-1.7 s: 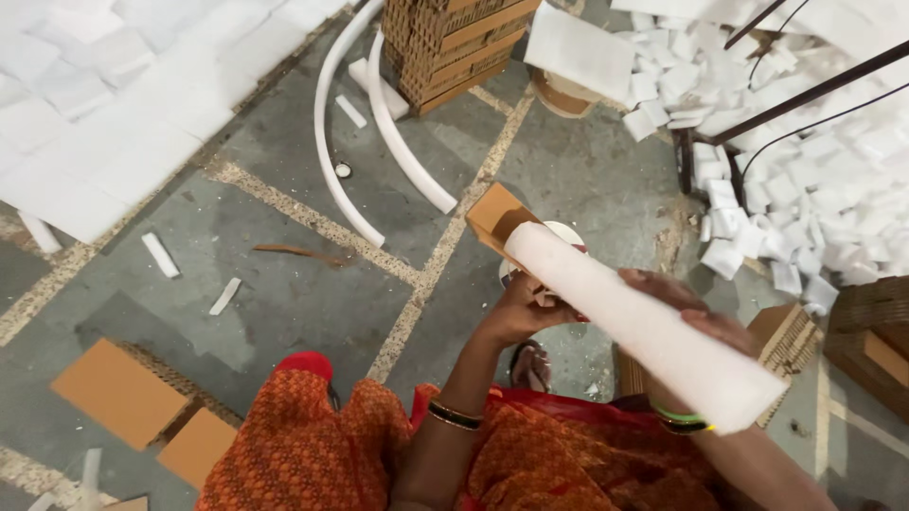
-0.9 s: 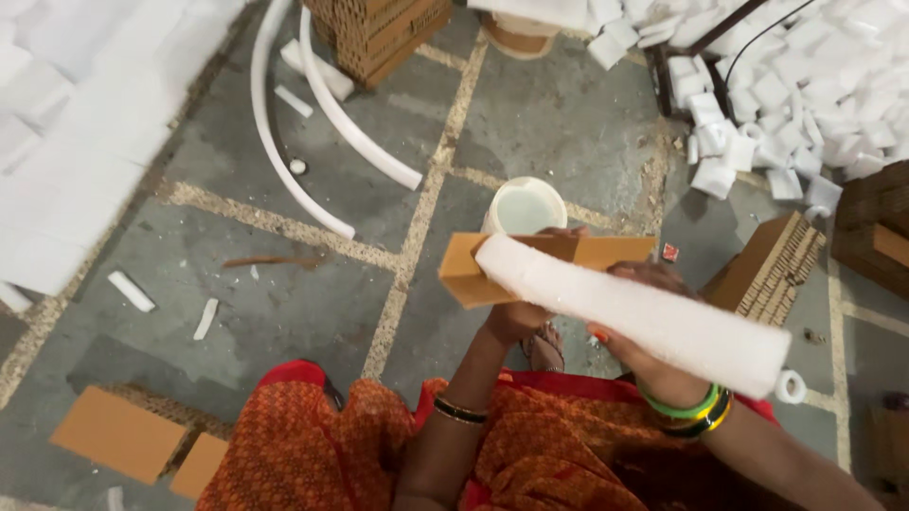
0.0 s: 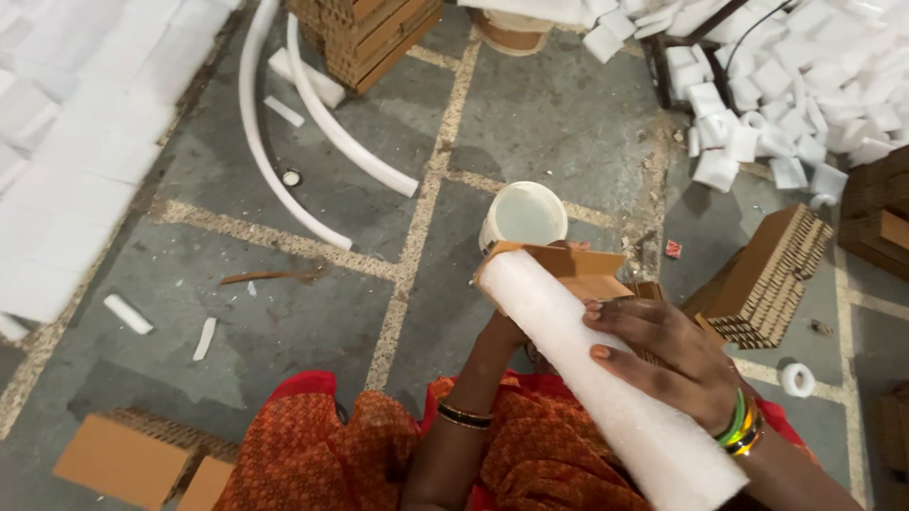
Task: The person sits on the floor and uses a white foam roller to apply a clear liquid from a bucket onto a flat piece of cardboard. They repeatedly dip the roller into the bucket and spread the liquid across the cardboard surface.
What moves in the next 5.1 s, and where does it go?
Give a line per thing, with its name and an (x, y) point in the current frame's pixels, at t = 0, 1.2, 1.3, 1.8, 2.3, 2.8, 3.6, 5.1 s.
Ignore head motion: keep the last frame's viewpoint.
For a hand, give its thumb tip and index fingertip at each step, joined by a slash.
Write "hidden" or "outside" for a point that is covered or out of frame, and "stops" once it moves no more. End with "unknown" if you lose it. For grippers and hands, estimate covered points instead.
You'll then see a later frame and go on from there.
white foam strip applicator: (604, 380) (653, 334) (648, 355) (639, 375) (619, 359) (660, 314) (670, 361) (673, 291)
brown L-shaped cardboard piece: hidden hidden hidden hidden hidden (562, 263) (564, 261) (508, 254)
right hand: (606, 382)/(600, 343) (621, 351)/(640, 301) (628, 367)/(643, 313) (627, 379)/(644, 323) (608, 372)/(619, 311) (628, 325)/(651, 278) (646, 378)/(648, 317) (641, 306)/(648, 266)

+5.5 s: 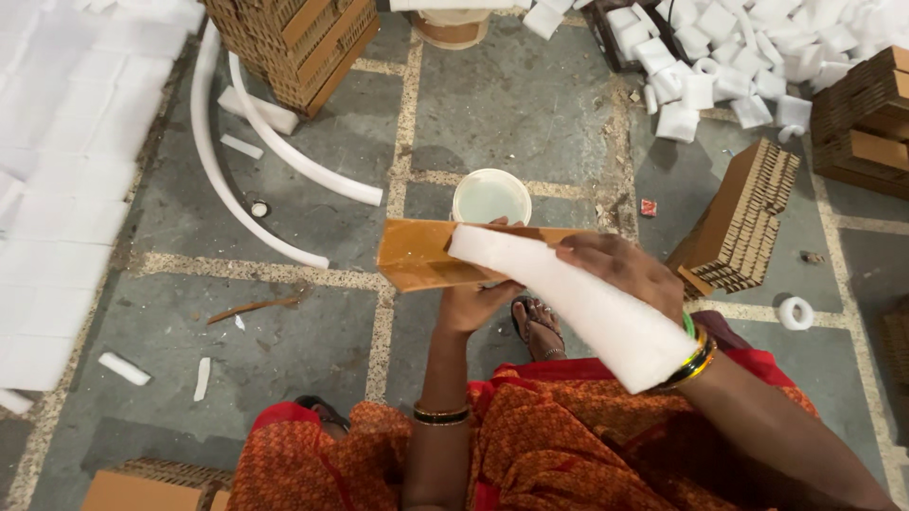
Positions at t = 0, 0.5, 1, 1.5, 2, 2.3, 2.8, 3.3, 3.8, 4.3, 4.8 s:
white foam strip applicator: (575, 298) (595, 299) (581, 332) (572, 355) (576, 290) (639, 243) (606, 269) (595, 276) (590, 296) (634, 291) (585, 300)
brown L-shaped cardboard piece: (476, 253) (488, 255) (489, 257) (494, 263) (482, 275) (465, 259) (442, 252) (444, 259) (461, 281) (487, 282) (477, 281)
left hand: (526, 284)/(509, 232) (536, 287)/(511, 227) (522, 276)/(517, 228) (537, 288)/(523, 227) (513, 272)/(506, 221) (510, 268)/(490, 218) (483, 262)/(454, 218) (492, 272)/(466, 229) (470, 271)/(481, 224) (523, 293)/(518, 229) (518, 286)/(522, 234)
right hand: (567, 288)/(571, 246) (574, 303)/(567, 263) (560, 310)/(548, 269) (552, 337)/(541, 281) (575, 272)/(566, 242) (595, 250)/(597, 217) (590, 250)/(592, 219) (574, 254)/(578, 221) (578, 274)/(573, 238) (575, 282)/(571, 243) (578, 275)/(570, 242)

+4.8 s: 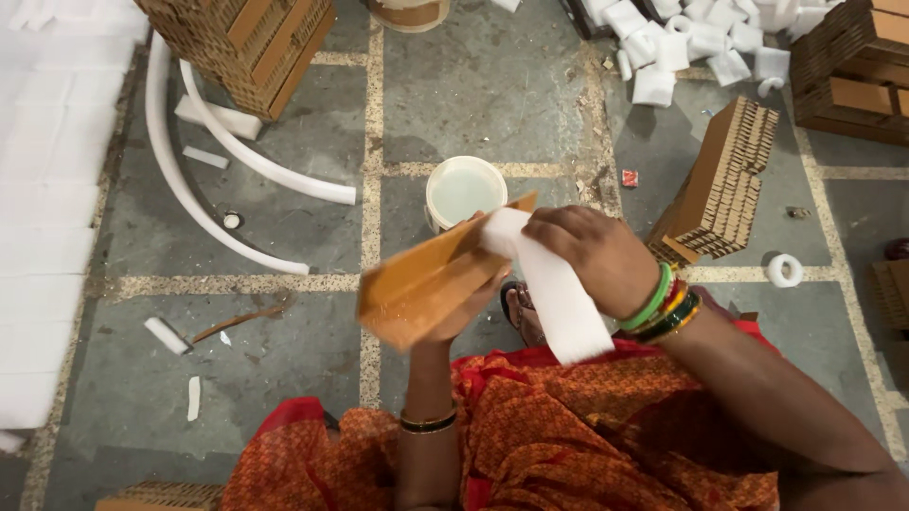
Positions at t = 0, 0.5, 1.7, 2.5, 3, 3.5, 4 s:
white foam strip applicator: (551, 284) (582, 234) (552, 231) (481, 166) (489, 163) (469, 189) (493, 72)
brown L-shaped cardboard piece: (440, 275) (379, 240) (362, 240) (263, 293) (252, 298) (251, 302) (304, 250)
left hand: (482, 276)/(482, 222) (429, 252)/(407, 237) (404, 248)/(367, 228) (326, 273)/(284, 268) (322, 273)/(281, 264) (314, 282)/(292, 289) (371, 254)/(328, 230)
right hand: (542, 259)/(530, 227) (551, 234)/(542, 201) (538, 217)/(535, 192) (453, 179)/(481, 158) (460, 170)/(483, 162) (443, 185)/(452, 195) (471, 80)/(472, 93)

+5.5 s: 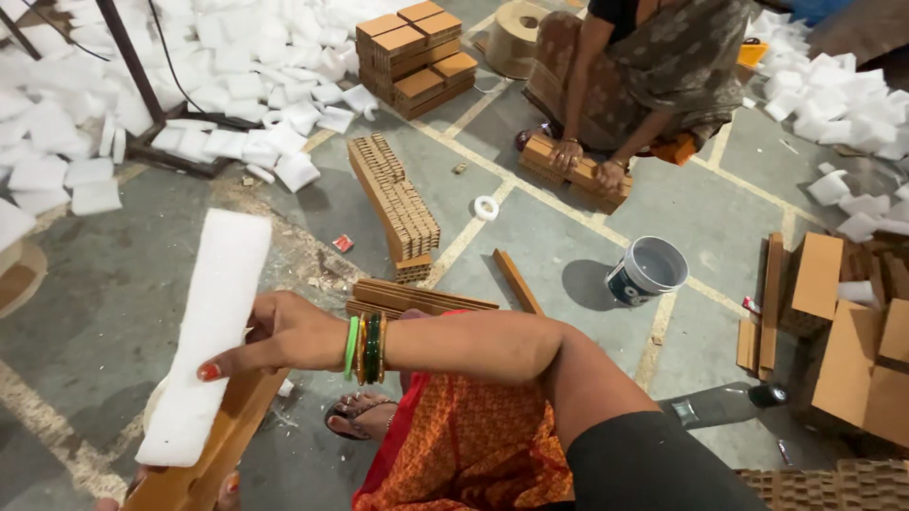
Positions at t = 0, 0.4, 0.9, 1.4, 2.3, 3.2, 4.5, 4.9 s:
white foam strip applicator: (209, 338) (224, 320) (218, 312) (240, 299) (197, 401) (198, 463) (171, 451) (169, 486)
brown L-shaped cardboard piece: (213, 447) (226, 439) (215, 483) outside outside outside outside outside
left hand: (209, 467)/(117, 481) (239, 470)/(153, 469) (267, 453)/(182, 449) (270, 464)/(178, 475) (192, 463)/(222, 419) (244, 476)/(177, 475) (210, 493)/(180, 465) (235, 488)/(173, 480)
right hand: (213, 376)/(205, 351) (226, 350)/(227, 332) (226, 346)/(220, 313) (250, 350)/(238, 333) (225, 446)/(202, 444) (227, 502)/(221, 502) (211, 508)/outside outside

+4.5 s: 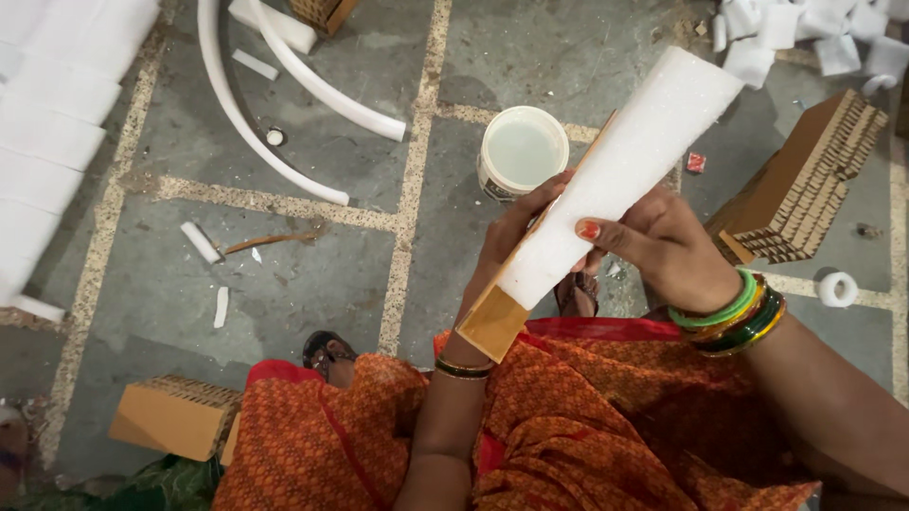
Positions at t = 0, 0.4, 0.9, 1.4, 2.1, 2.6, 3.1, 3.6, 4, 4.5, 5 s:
white foam strip applicator: (619, 173) (598, 191) (605, 200) (589, 195) (693, 189) (656, 222) (741, 82) (667, 114) (622, 168) (655, 115) (705, 93)
brown L-shaped cardboard piece: (530, 263) (524, 248) (526, 226) (526, 244) (517, 252) (524, 260) (541, 263) (542, 265) (515, 264) (516, 262) (541, 261)
left hand: (565, 219)/(572, 181) (564, 233)/(558, 183) (566, 221)/(563, 175) (557, 216)/(554, 176) (575, 237)/(567, 173) (589, 241)/(569, 172) (589, 241)/(584, 187) (562, 183)/(578, 179) (550, 167)/(582, 186) (570, 193)/(570, 188) (599, 238)/(577, 181)
right hand: (588, 234)/(573, 229) (573, 249)/(557, 234) (583, 246)/(575, 254) (561, 248)/(561, 228) (614, 241)/(613, 193) (600, 224)/(598, 190) (667, 142)/(681, 119) (621, 183)/(625, 157) (586, 199)/(599, 167) (626, 154)/(676, 102) (669, 138)/(723, 97)

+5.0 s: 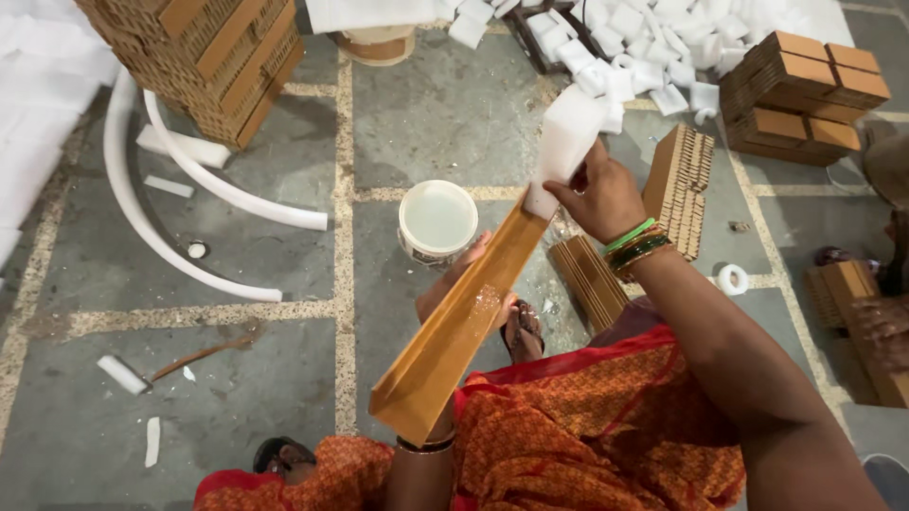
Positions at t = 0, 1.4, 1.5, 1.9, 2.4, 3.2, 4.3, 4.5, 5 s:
white foam strip applicator: (564, 149) (591, 226) (595, 219) (574, 239) (531, 275) (660, 118) (632, 124) (581, 139) (489, 179)
brown L-shaped cardboard piece: (462, 315) (395, 292) (397, 290) (400, 300) (403, 309) (415, 314) (424, 324) (408, 330) (302, 305)
left hand: (508, 283)/(474, 239) (449, 279)/(407, 241) (450, 274)/(415, 239) (465, 290)/(423, 232) (471, 287)/(427, 236) (471, 290)/(435, 246) (479, 288)/(443, 245) (468, 285)/(431, 247) (368, 262)/(307, 232)
right hand: (548, 188)/(579, 150) (563, 214)/(559, 181) (584, 190)/(571, 180) (533, 244)/(523, 218) (533, 250)/(515, 226) (608, 163)/(620, 142) (581, 170)/(600, 142) (543, 194)/(557, 178) (474, 210)/(490, 200)

